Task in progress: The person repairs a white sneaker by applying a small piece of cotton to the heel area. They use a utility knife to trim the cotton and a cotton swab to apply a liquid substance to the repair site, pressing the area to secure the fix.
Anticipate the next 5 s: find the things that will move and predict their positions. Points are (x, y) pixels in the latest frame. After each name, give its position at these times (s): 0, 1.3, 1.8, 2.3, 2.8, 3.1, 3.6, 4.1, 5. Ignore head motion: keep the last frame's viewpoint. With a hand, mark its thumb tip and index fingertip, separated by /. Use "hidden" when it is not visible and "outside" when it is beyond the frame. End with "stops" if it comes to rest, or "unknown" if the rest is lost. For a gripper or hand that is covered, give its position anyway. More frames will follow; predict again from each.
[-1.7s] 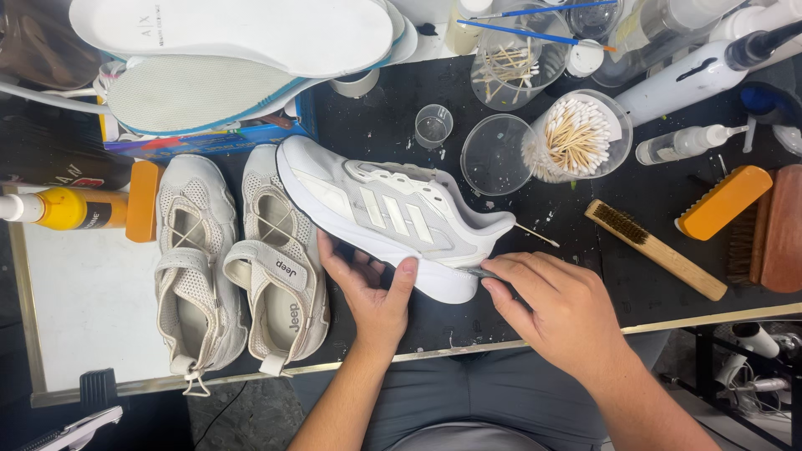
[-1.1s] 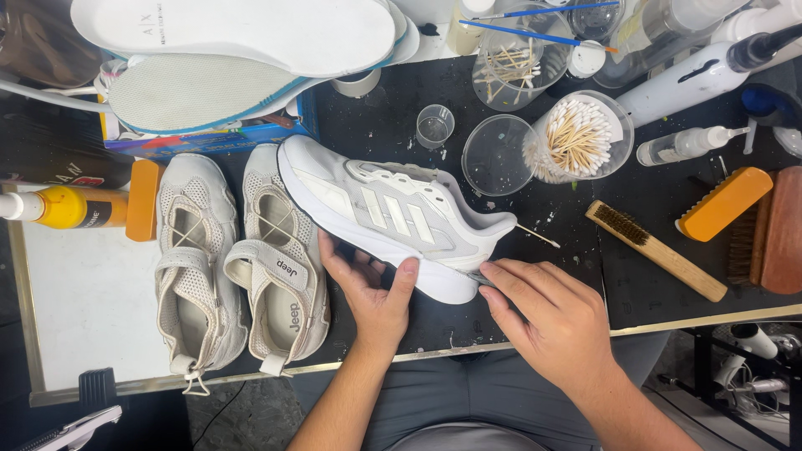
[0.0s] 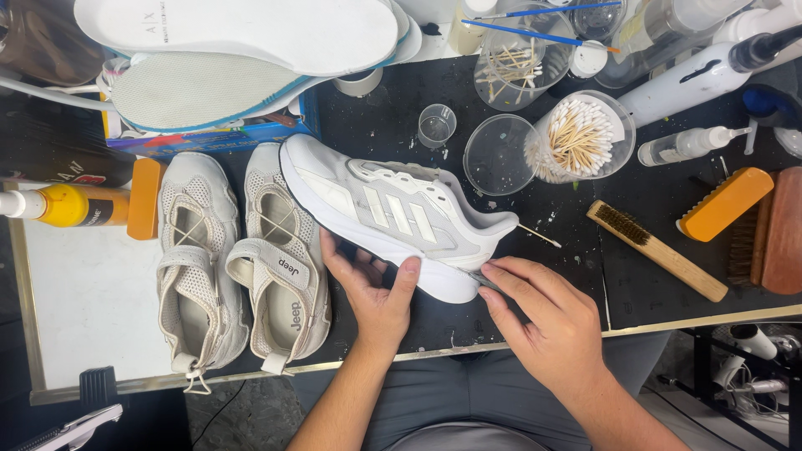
white sneaker with three stripes: (393, 218) (386, 207) (391, 204) (379, 208) (379, 197) (390, 192) (402, 204) (399, 228) (406, 212)
red and grey utility knife: (486, 282) (520, 266) (530, 265) (514, 313) (514, 313) (514, 313) (514, 313) (514, 313) (556, 262)
beige mesh Jeep shoe: (200, 263) (200, 263) (200, 263) (200, 263) (200, 263) (200, 263) (200, 263) (196, 254) (198, 298)
left hand: (412, 262)/(328, 225) (424, 274)/(452, 254) (431, 274)/(464, 251) (443, 276)/(460, 258) (452, 271)/(464, 254) (464, 276)/(469, 253) (120, 368)/(120, 345) (192, 290)/(151, 242) (188, 340)/(167, 293)
right hand: (483, 292)/(489, 269) (527, 275)/(524, 254) (536, 270)/(539, 254) (501, 221)/(504, 205) (477, 218)/(481, 193) (471, 279)/(497, 202) (460, 274)/(482, 214) (452, 324)/(481, 256) (555, 263)/(556, 242)

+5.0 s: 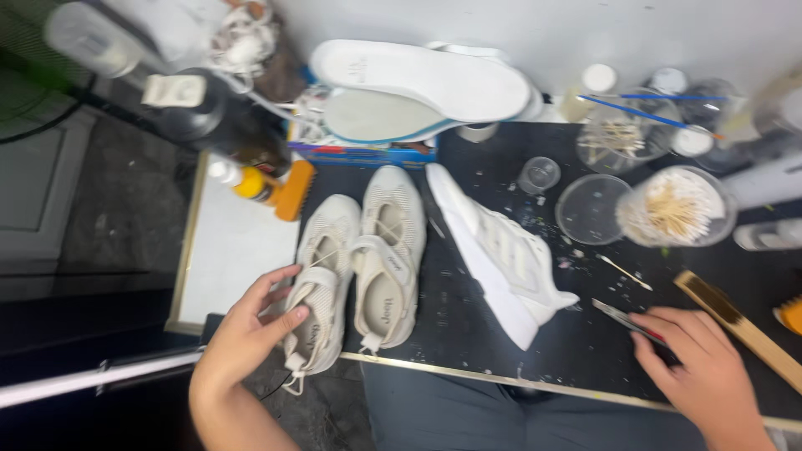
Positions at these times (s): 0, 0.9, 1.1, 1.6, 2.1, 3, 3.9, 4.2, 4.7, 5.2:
red and grey utility knife: (639, 328) (673, 321) (674, 319) (656, 326) (678, 340) (743, 361) stops
yellow spray bottle: (248, 183) (212, 186) (209, 189) (202, 195) stops
small glue tube: hidden hidden hidden hidden hidden (626, 374) hidden hidden hidden (644, 317)
left hand: (305, 313)/(298, 274) (227, 191)/(192, 183) (226, 194)/(172, 187) (238, 169)/(215, 141) (251, 155)/(247, 147) (639, 388)/(656, 364) (704, 314)/(654, 318) (690, 293)/(641, 308) (667, 278)/(619, 299) (661, 281)/(617, 302)
right hand: (635, 340)/(639, 319) (672, 325)/(678, 316) (673, 324)/(680, 317) (656, 337)/(662, 325) (672, 350)/(676, 340) (610, 389)/(611, 344) (637, 339)/(630, 326) (631, 324)/(633, 313) (617, 313)/(626, 298) (613, 317)/(616, 305)

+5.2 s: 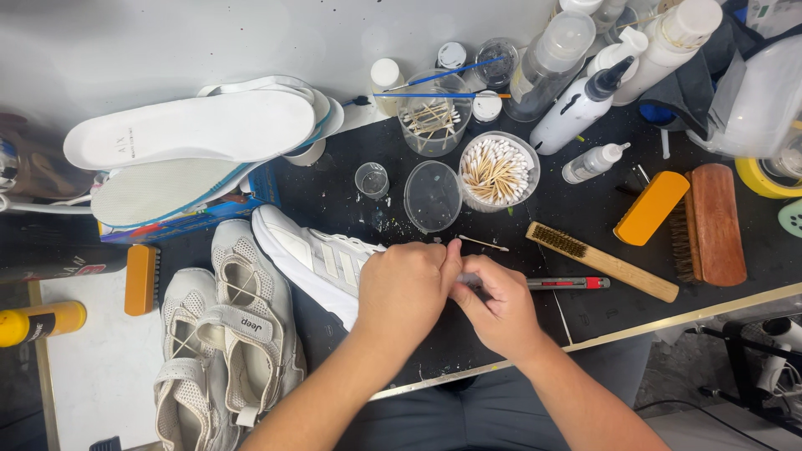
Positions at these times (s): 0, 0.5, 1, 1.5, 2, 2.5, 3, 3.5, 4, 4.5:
small glue tube: (467, 278) (465, 272) (462, 265) (458, 265) (458, 280) (465, 279) (463, 276) stops
small translucent nozzle cap: hidden hidden hidden (365, 191) (365, 182) hidden hidden hidden hidden (377, 177)
left hand: (460, 245)/(439, 276) (477, 270)/(434, 279) (463, 231)/(432, 256) (353, 176)/(340, 201) (337, 194)/(326, 194) (353, 170)/(352, 168) (355, 173)/(353, 170) (356, 172)/(353, 171) (369, 185)/(363, 184) (366, 171)/(359, 178)
right hand: (450, 286)/(450, 273) (459, 292)/(458, 292) (442, 273)/(441, 266) (444, 279)/(442, 258) (454, 293)/(445, 274) (461, 290)/(453, 272) (458, 287)/(450, 271) (459, 282)/(454, 268) stops

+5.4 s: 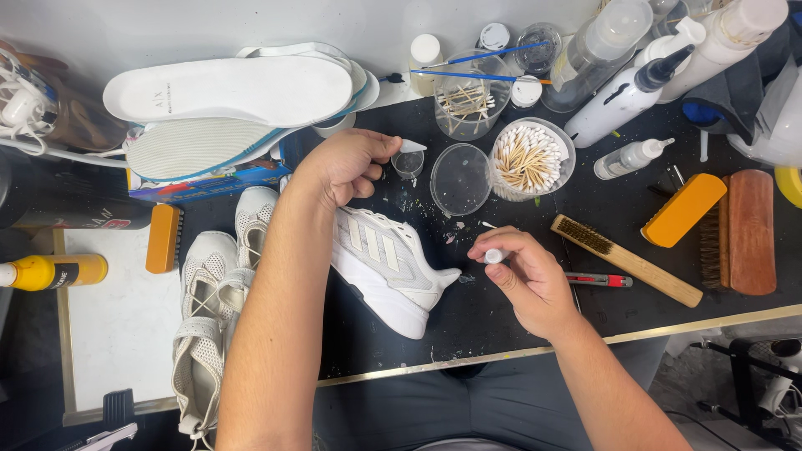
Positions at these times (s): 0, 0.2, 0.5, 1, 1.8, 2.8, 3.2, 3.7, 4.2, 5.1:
red and grey utility knife: (586, 278) (586, 278) (586, 278) (586, 278) (586, 278) (586, 278) (586, 278) (552, 273) (524, 286) (511, 280)
small glue tube: (495, 256) (496, 256) (496, 256) (494, 257) (518, 263) (504, 326) (495, 301) (483, 273) (482, 293) (478, 288)
small translucent nozzle cap: (412, 147) (409, 147) (408, 146) (408, 149) hidden (507, 317) (494, 294) (487, 264) (494, 276) (490, 270)
left hand: (401, 140)/(400, 150) (398, 140)/(391, 153) (397, 137)/(390, 154) (398, 138)/(394, 158) (474, 101)/(468, 102) (497, 326)/(503, 303) (499, 307)/(509, 295) (485, 277)/(511, 272) (509, 291)/(508, 270) (502, 282)/(499, 270)
right hand: (488, 268)/(482, 252) (488, 268)/(484, 250) (489, 267)/(485, 251) (487, 269)/(483, 254) (512, 275)/(503, 252) (511, 335)/(483, 316) (505, 318)/(497, 277) (549, 285)/(555, 265) (517, 298)/(522, 267) (506, 288)/(518, 263)

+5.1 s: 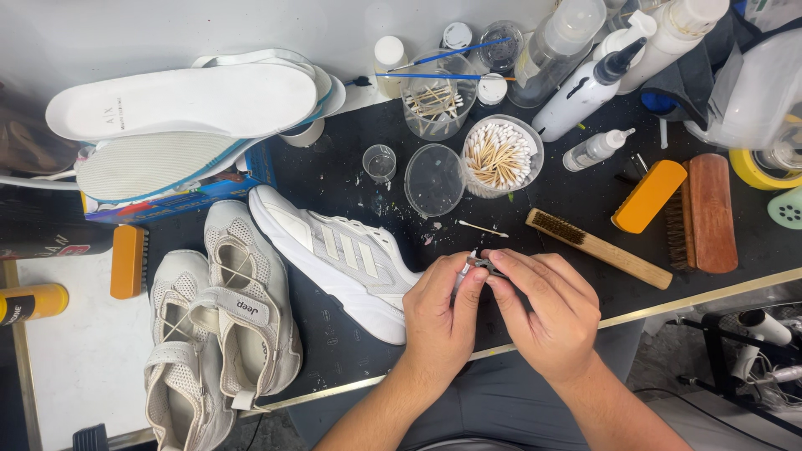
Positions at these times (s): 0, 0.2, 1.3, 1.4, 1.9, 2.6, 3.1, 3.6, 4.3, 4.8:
red and grey utility knife: (491, 267) (490, 265) (512, 277) (513, 278) (508, 290) (503, 285) (497, 280) (494, 266) (598, 244) (638, 252)
small glue tube: (460, 278) (460, 276) (452, 283) (453, 284) (452, 294) (469, 279) (470, 268) (457, 264) (509, 255) (499, 248)
small translucent nozzle cap: (470, 259) (470, 257) (471, 265) (472, 267) (467, 278) (476, 273) (472, 262) (462, 260) (525, 242) (514, 235)
left hand: (482, 271)/(479, 258) (482, 268)/(480, 255) (482, 273)/(482, 267) (481, 274)/(485, 270) (476, 285)/(476, 289) (480, 280)/(480, 284) (477, 264)/(473, 262) (459, 267)/(469, 273) (524, 248)/(528, 243) (516, 242)/(512, 235)
right hand: (487, 275)/(497, 250) (488, 271)/(498, 249) (498, 286)/(494, 253) (497, 284)/(492, 251) (491, 296)/(487, 264) (503, 292)/(490, 263) (494, 289)/(485, 258) (500, 275)/(485, 245) (594, 248)/(590, 218) (593, 259)/(610, 236)

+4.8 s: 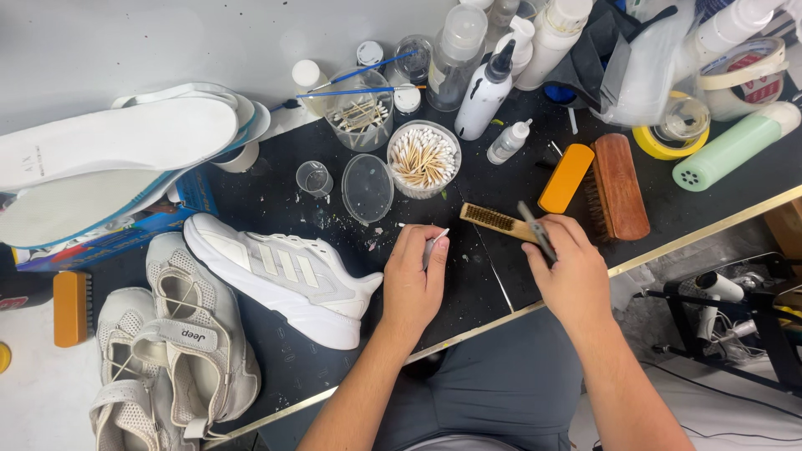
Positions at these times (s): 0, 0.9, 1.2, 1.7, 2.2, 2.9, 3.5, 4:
red and grey utility knife: (538, 233) (497, 259) (495, 259) (492, 256) (489, 255) (533, 280) (523, 247) (505, 261)
small glue tube: (430, 249) hidden hidden hidden hidden (468, 273) (474, 242) hidden
small translucent nozzle cap: (442, 234) hidden hidden hidden hidden (489, 278) (484, 232) hidden
left hand: (444, 241)/(441, 235) (480, 245)/(474, 244) (480, 245)/(474, 243) (477, 244)/(472, 243) (477, 243)/(474, 242) (488, 280)/(489, 272) (489, 246)/(477, 234) (484, 248)/(477, 233)
right hand: (522, 247)/(534, 223) (499, 278)/(504, 249) (498, 276)/(501, 248) (497, 277)/(503, 249) (496, 277)/(503, 251) (512, 295)/(510, 272) (517, 260)/(516, 237) (498, 267)/(506, 256)

